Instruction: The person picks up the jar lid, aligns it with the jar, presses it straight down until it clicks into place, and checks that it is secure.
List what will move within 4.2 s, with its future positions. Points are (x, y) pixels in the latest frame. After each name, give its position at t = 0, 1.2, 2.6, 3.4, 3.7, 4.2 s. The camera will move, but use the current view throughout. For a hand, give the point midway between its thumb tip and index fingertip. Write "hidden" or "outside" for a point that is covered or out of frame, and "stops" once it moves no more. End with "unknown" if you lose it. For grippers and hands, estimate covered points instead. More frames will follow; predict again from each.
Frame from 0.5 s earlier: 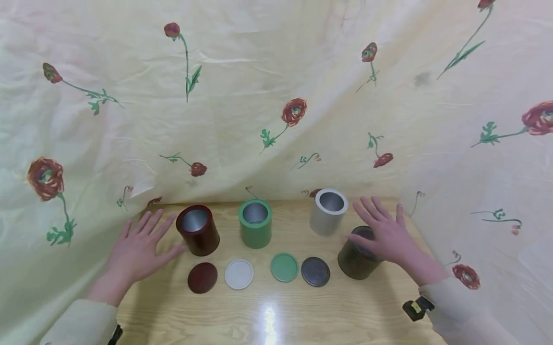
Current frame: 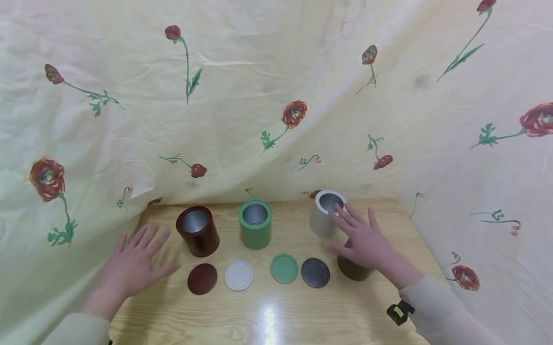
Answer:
left hand: (184, 247) (197, 275) (204, 282) stops
right hand: (338, 229) (282, 257) (253, 275) (235, 283) (230, 282) (231, 279)

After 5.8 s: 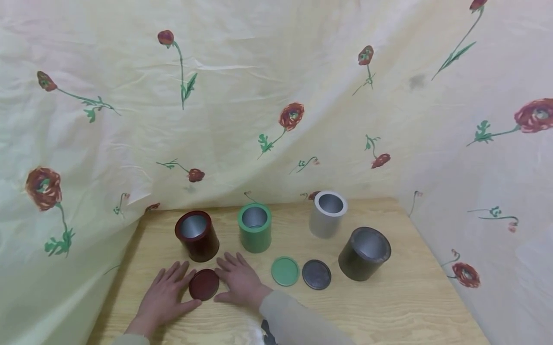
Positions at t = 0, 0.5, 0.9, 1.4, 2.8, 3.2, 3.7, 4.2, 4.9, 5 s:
dark red round lid: (204, 285) (205, 285) (206, 282) (205, 281) (200, 262) (199, 252) (199, 237) (196, 227) (193, 221) (192, 221)
left hand: (208, 286) (210, 288) (210, 285) (208, 283) (203, 264) (199, 254) (199, 238) (198, 229) (195, 224) (194, 224)
right hand: (224, 284) (223, 284) (223, 281) (222, 279) (221, 260) (220, 250) (219, 235) (217, 225) (213, 219) (212, 219)

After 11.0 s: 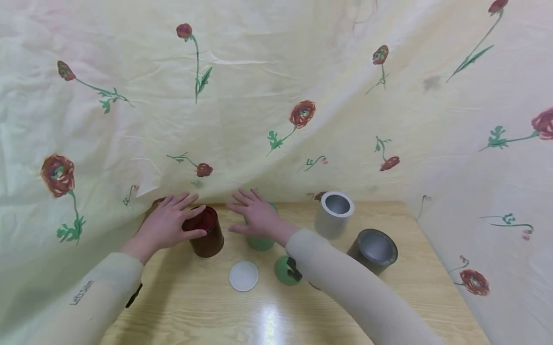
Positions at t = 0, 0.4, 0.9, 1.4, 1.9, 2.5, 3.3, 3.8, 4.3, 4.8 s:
left hand: (214, 221) (224, 224) (235, 233) (241, 244) (245, 261) (245, 273) (243, 275) stops
right hand: (237, 217) (249, 222) (264, 230) (272, 241) (274, 256) (268, 268) (266, 273) stops

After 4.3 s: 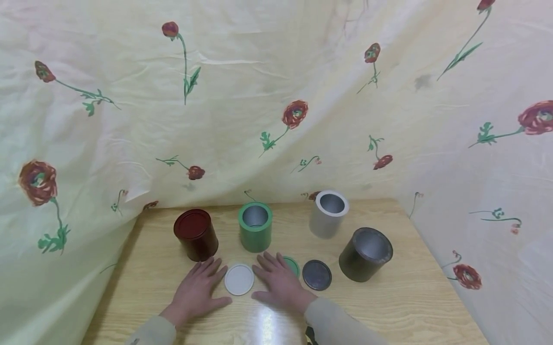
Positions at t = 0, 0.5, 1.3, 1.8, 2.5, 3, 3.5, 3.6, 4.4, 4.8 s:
white round lid: (239, 279) (239, 279) (240, 282) (241, 279) (248, 274) (254, 268) (257, 257) (259, 255) (263, 248) (265, 245)
left hand: (238, 283) (237, 283) (240, 285) (240, 283) (247, 277) (254, 270) (256, 261) (258, 259) (262, 251) (263, 248)
right hand: (261, 280) (260, 280) (259, 283) (258, 281) (268, 276) (274, 270) (278, 261) (279, 259) (285, 251) (285, 249)

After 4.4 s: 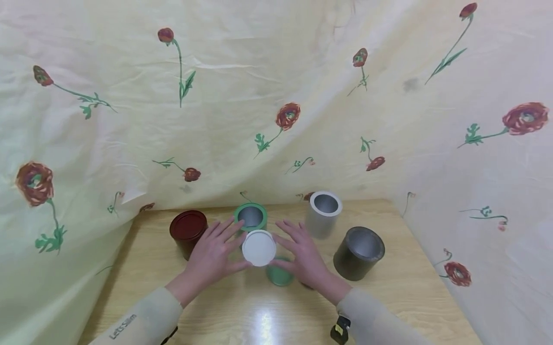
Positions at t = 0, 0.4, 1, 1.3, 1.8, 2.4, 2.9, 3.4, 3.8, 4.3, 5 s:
white round lid: (258, 248) (260, 246) (272, 231) (280, 224) (290, 218) (301, 209) (311, 204) (319, 202) (321, 202) stops
left hand: (258, 252) (258, 249) (271, 233) (279, 227) (289, 220) (301, 212) (311, 206) (318, 204) (321, 204) (323, 202) (325, 202)
right hand: (280, 251) (280, 249) (294, 234) (301, 229) (310, 220) (323, 212) (332, 206) (340, 204) (342, 203) stops

